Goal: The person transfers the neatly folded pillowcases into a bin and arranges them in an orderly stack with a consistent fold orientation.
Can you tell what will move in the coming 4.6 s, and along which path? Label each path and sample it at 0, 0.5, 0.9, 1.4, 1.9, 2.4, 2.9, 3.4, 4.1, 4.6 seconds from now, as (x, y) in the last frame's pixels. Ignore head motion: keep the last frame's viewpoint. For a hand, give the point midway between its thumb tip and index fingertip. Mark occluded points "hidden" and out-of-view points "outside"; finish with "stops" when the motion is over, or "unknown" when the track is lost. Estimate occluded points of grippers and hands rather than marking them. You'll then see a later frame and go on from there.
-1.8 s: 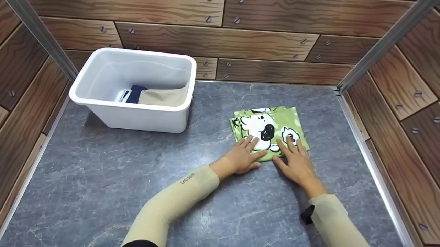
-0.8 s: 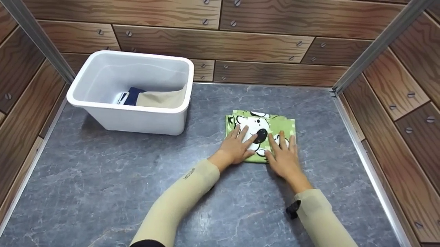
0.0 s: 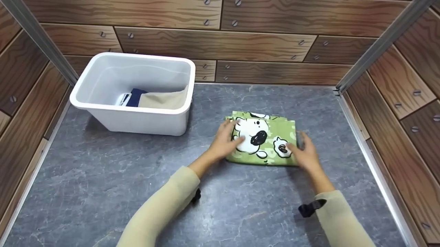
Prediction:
left hand: (247, 133) (227, 126) (229, 127) (231, 125) (232, 125) (236, 125) (239, 122) (240, 128) (242, 133) (241, 135)

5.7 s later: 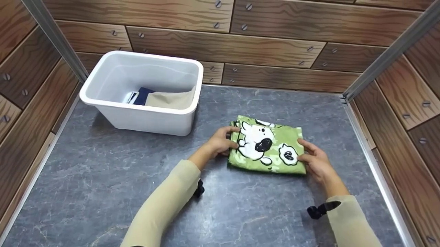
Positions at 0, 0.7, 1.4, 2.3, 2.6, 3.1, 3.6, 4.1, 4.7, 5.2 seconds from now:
green cartoon-print folded pillowcase: (267, 146) (264, 136) (257, 124) (237, 110) (229, 104) (210, 94) (193, 87) (178, 80) (163, 76) (154, 77)
left hand: (245, 142) (242, 130) (232, 119) (210, 106) (200, 101) (180, 92) (165, 86) (151, 78) (138, 73) (129, 71)
right hand: (301, 151) (301, 142) (295, 131) (280, 114) (272, 109) (256, 97) (241, 90) (226, 84) (211, 83) (200, 87)

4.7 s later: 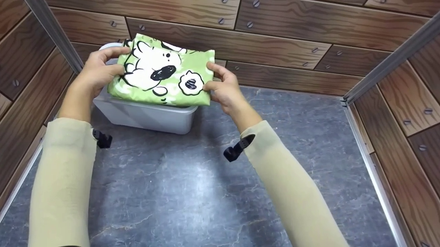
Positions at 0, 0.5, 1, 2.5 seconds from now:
green cartoon-print folded pillowcase: (163, 72) (153, 72) (149, 72) (148, 76)
left hand: (137, 67) (128, 64) (125, 64) (124, 68)
right hand: (212, 81) (201, 84) (196, 83) (193, 84)

